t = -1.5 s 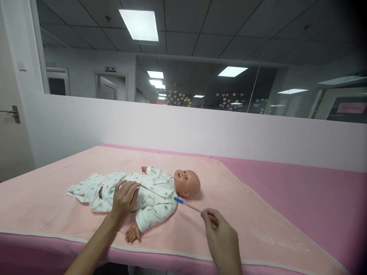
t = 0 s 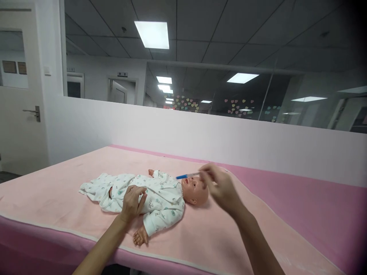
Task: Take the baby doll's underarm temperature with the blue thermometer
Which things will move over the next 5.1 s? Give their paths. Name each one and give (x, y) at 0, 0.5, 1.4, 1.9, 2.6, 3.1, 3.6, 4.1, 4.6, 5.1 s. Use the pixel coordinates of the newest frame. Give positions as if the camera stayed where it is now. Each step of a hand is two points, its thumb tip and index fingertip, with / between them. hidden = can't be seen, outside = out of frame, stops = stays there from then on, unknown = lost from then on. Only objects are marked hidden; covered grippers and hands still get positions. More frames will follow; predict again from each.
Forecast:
blue-capped thermometer: (190, 175) (234, 212) (203, 227) (206, 230) stops
left hand: (144, 193)/(147, 191) (145, 193)/(148, 192) (151, 196)/(153, 196) (174, 176)/(176, 180) (176, 183)/(177, 185) (175, 183)/(176, 184) (175, 182)/(176, 184) (175, 187)/(178, 185) (171, 185)/(175, 187) (171, 185)/(172, 188)
right hand: (213, 167)/(210, 177) (222, 179)/(207, 181) (213, 240)/(207, 238) (175, 197)/(169, 193) (176, 195)/(172, 193) (176, 193)/(173, 192) (176, 187)/(173, 187) (176, 187)/(174, 185) stops

